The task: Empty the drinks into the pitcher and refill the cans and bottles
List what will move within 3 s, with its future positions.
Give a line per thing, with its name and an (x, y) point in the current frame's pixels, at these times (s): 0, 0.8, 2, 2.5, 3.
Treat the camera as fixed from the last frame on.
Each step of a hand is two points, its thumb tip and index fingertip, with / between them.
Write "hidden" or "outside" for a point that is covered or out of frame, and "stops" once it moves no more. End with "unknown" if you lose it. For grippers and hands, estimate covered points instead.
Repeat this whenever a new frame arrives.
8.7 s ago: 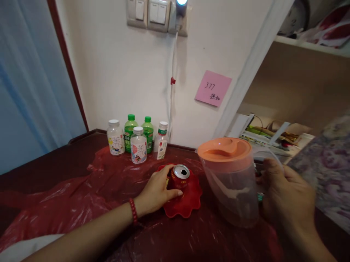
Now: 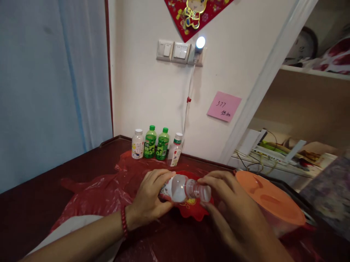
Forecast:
clear pitcher with orange lid: (268, 206) (268, 206) hidden hidden (252, 178)
clear bottle with pink and blue label: (176, 188) (182, 165) (190, 175) (189, 179) (188, 178)
white bottle cap: (206, 194) (203, 261) (205, 260) hidden hidden
left hand: (172, 196)/(176, 175) (191, 166)/(178, 152) (196, 179)/(187, 164) (194, 183)/(188, 166) (191, 186)/(188, 167)
right hand: (216, 197)/(199, 183) (203, 260)/(198, 255) unknown

